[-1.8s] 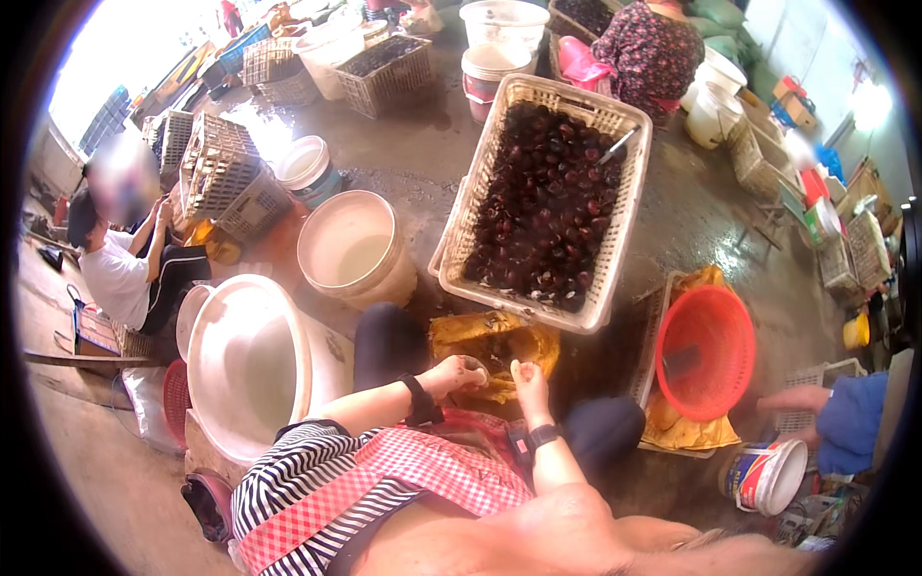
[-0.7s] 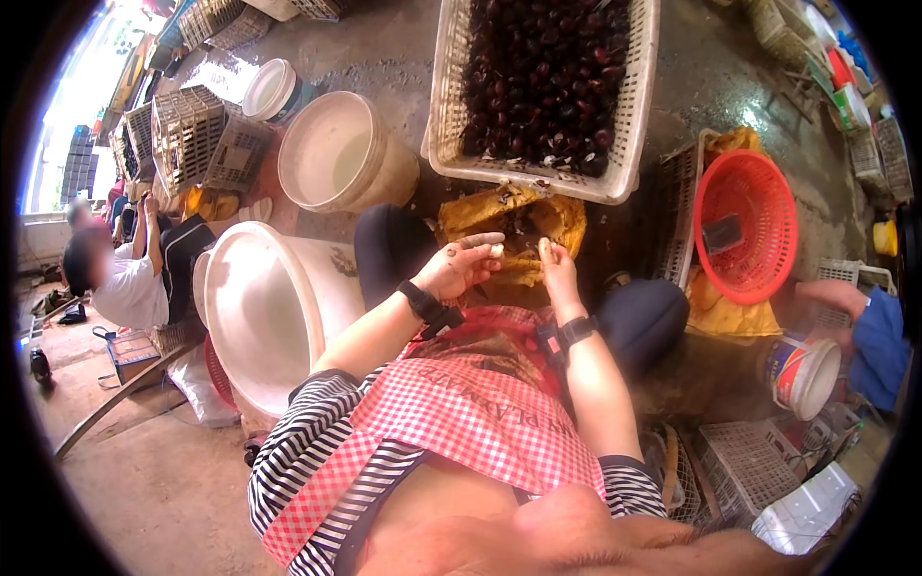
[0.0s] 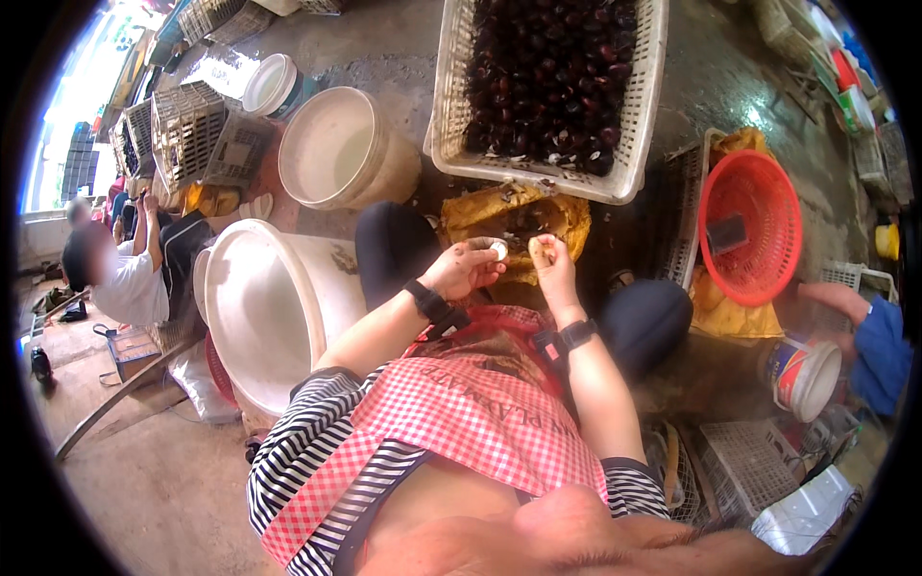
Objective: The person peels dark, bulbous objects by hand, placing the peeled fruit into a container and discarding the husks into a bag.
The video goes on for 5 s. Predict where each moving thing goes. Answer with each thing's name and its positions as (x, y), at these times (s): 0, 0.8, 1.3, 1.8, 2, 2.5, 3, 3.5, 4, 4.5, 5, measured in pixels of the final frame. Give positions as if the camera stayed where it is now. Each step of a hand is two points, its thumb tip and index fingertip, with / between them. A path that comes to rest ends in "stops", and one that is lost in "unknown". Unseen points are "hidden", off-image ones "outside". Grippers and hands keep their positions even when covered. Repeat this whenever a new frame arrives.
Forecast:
small peeling knife: (521, 249) (531, 252) (507, 254) (531, 252) (507, 256) (516, 250) (532, 247) (537, 233) (527, 220) (528, 229) (512, 237)
left hand: (495, 250)/(502, 246) (496, 249)/(503, 246) (496, 250)/(500, 241) (502, 257)/(507, 248) (496, 250)/(501, 241) (496, 246)/(499, 236) (504, 254)/(510, 239) (512, 196)/(514, 198) (602, 137)/(613, 124) (585, 152)/(583, 148) (511, 249)/(515, 244)
right hand: (528, 246)/(540, 242) (541, 242)/(552, 242) (518, 252)/(531, 239) (542, 242)/(553, 240) (517, 255)/(531, 239) (526, 249)/(536, 240) (542, 239)/(554, 238) (547, 236)/(541, 255) (541, 219)/(532, 227) (542, 223)/(533, 231) (525, 232)/(516, 227)

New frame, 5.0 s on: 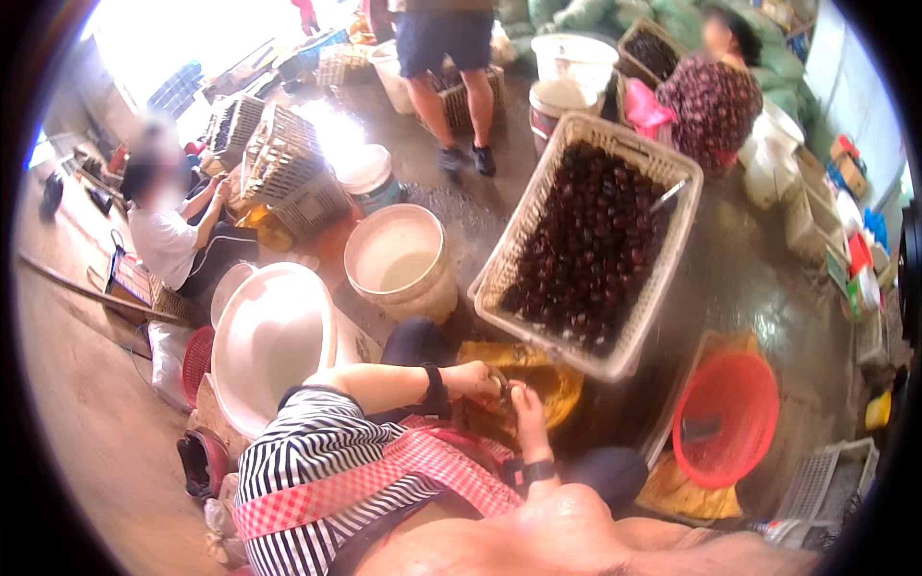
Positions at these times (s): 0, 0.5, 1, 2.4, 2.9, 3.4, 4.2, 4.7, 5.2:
small peeling knife: (506, 389) (513, 400) (514, 401) (508, 405) (515, 402) (513, 413) (524, 395) (515, 400) (502, 406)
water chestnut: (496, 384) (507, 398) (500, 396) (490, 388) (497, 399) (502, 407) (501, 395) (495, 396) (494, 401)
left hand: (501, 397)/(506, 395) (500, 414)/(515, 396) (502, 408)/(505, 393) (493, 405)/(493, 383) (501, 405)/(494, 412) (501, 420)/(514, 402) (510, 411)/(514, 396) (503, 412)/(505, 400) (500, 418)/(503, 408)
right hand: (517, 387)/(512, 382) (517, 401)/(514, 392) (518, 402)/(518, 409) (515, 405)/(526, 408) (524, 400)/(513, 405) (516, 403)/(503, 409) (539, 397)/(521, 403) (520, 403)/(528, 407) (512, 406)/(527, 407)

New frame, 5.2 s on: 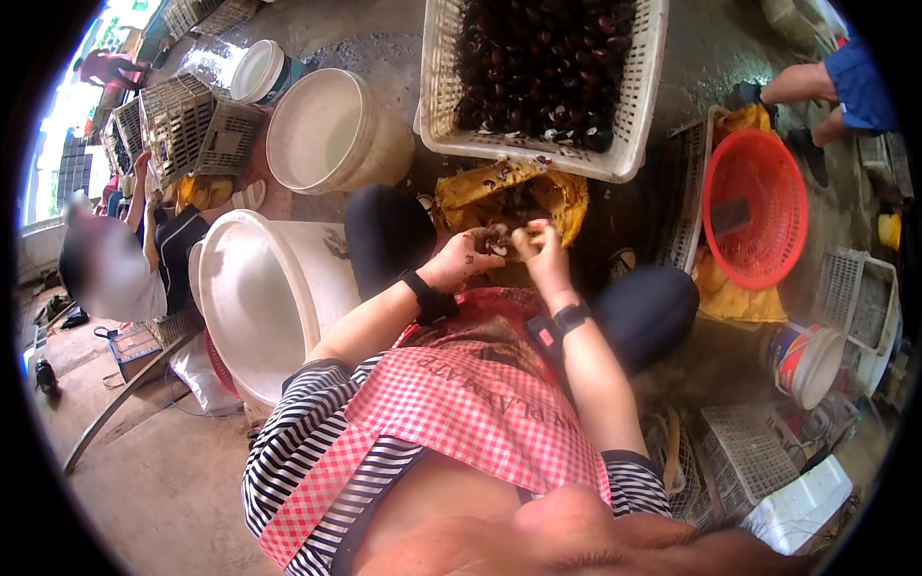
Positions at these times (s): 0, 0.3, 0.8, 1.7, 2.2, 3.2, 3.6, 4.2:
small peeling knife: (506, 239) (490, 247) (524, 236) (505, 232) (493, 247) (532, 235) (512, 236) (515, 232)
left hand: (507, 259)/(507, 244) (503, 257)/(503, 238) (504, 266)/(504, 249) (500, 256)/(498, 241) (484, 243)/(493, 225) (491, 242)/(501, 229) (491, 244)/(500, 227) (498, 247)/(503, 236)
right hand: (517, 237)/(534, 231) (496, 247)/(511, 231) (527, 236)/(546, 233) (514, 238)/(527, 232) (511, 237)/(527, 226) (534, 224)/(544, 223) (519, 232)/(533, 229) (520, 235)/(533, 226)

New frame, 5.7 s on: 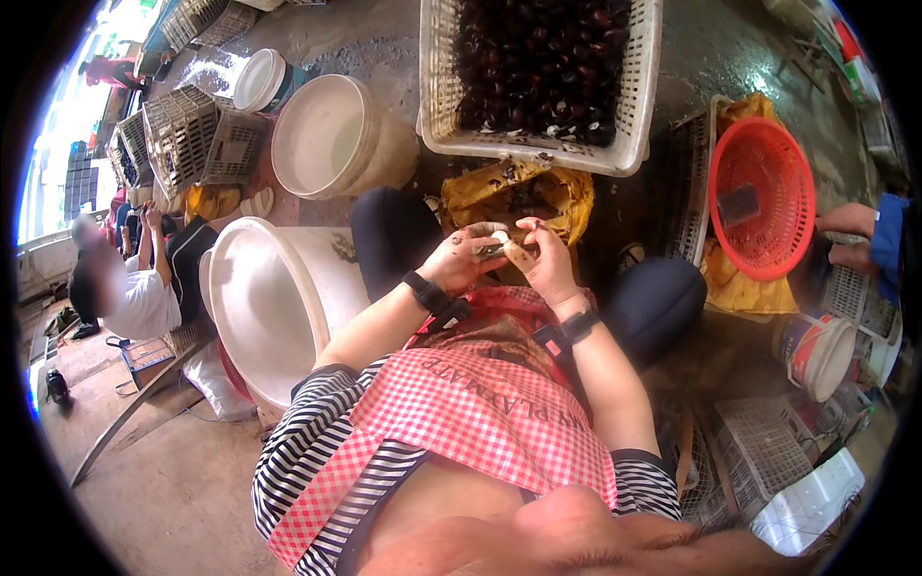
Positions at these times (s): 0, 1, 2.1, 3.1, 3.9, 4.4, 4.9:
small peeling knife: (496, 251) (518, 236) (500, 240) (542, 201) (535, 196) (500, 237) (531, 235)
left hand: (489, 233)/(502, 222) (500, 250)/(507, 238) (494, 242)/(503, 231) (563, 104)/(569, 100) (553, 99)/(550, 87) (497, 250)/(500, 224) (514, 258)/(515, 230)
right hand: (513, 240)/(528, 227) (522, 235)/(536, 228) (519, 235)/(532, 231) (552, 212)/(544, 221) (539, 201)/(523, 209) (507, 235)/(502, 242) (539, 234)/(539, 243)

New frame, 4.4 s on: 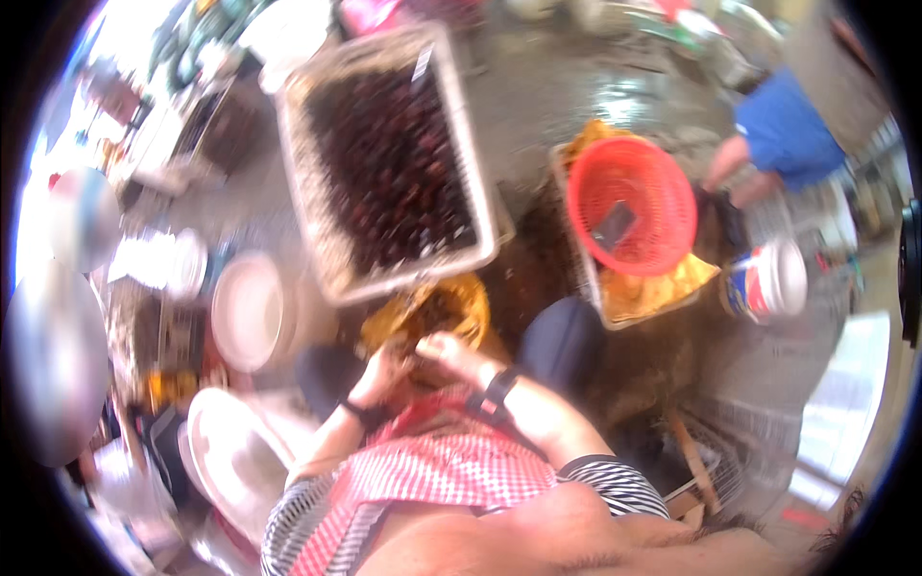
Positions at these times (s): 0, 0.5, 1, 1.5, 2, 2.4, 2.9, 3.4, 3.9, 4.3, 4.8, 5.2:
small peeling knife: (415, 350) (439, 339) (433, 343) (442, 338) (429, 346) (438, 340) (434, 352) (431, 359) (443, 336) (436, 336) (445, 332) (423, 348)
left hand: (415, 360)/(411, 340) (429, 361)/(424, 340) (428, 367)/(424, 351) (435, 369)/(429, 352) (428, 368)/(423, 353) (426, 371)/(417, 351) (428, 357)/(430, 348) (435, 377)/(430, 345) (432, 361)/(426, 346) (428, 362)/(420, 345) (433, 366)/(425, 346) (427, 370)/(421, 355)
right hand: (419, 346)/(420, 354) (442, 335)/(448, 343) (438, 340)/(447, 338) (438, 340)/(452, 330) (431, 348)/(441, 338) (447, 332)/(461, 330) (435, 343)/(430, 352) (431, 354)/(432, 356) (446, 331)/(449, 344) (438, 339)/(447, 334) (442, 334)/(457, 324) (432, 345)/(440, 334)

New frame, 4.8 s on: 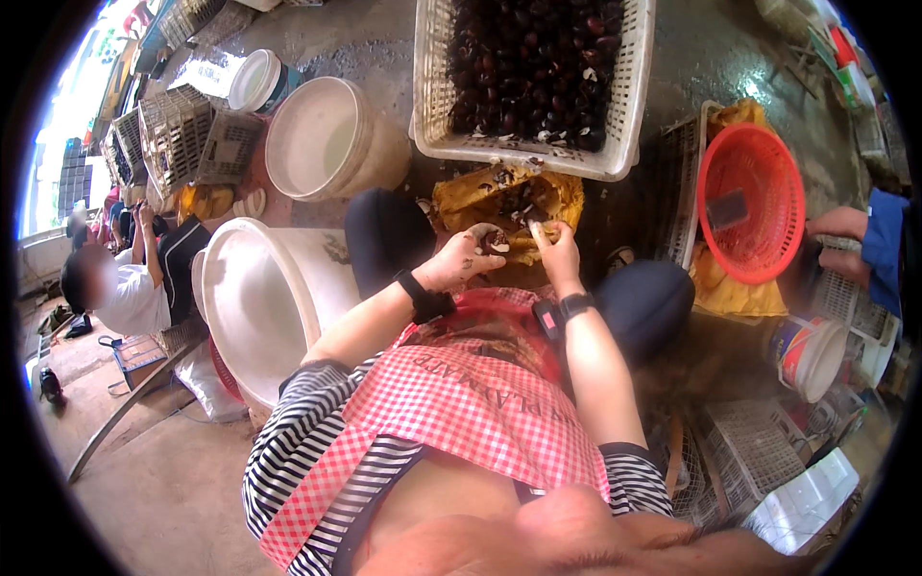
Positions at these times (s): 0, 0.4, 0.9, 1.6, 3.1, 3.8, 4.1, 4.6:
small peeling knife: (524, 228) (495, 235) (487, 248) (483, 246) (508, 235) (524, 236) (513, 233) (513, 233)
left hand: (502, 262)/(500, 235) (494, 263)/(492, 242) (491, 267)/(490, 240) (492, 266)/(490, 246) (486, 252)/(494, 234) (484, 249)/(492, 234) (484, 246)/(491, 232) (493, 255)/(496, 233)
right hand: (522, 228)/(539, 223) (507, 237)/(518, 226) (491, 246)/(498, 232) (501, 245)/(511, 238) (523, 231)/(537, 227) (528, 227)/(540, 227) (516, 233)/(527, 229) (519, 235)/(527, 231)

